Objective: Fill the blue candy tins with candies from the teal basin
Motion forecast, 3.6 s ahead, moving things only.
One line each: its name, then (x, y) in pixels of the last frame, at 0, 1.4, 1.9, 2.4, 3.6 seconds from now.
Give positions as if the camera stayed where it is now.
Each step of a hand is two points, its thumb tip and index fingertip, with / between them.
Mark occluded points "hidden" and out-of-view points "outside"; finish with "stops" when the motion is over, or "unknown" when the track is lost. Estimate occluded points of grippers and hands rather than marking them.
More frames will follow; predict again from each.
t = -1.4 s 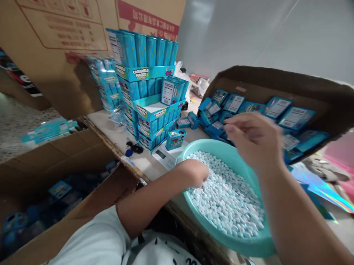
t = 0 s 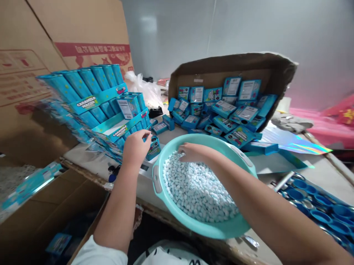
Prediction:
left hand: (150, 135)/(152, 135) (183, 171)/(188, 171) (181, 171)/(195, 162) (153, 135)/(153, 133) (138, 141)/(143, 135)

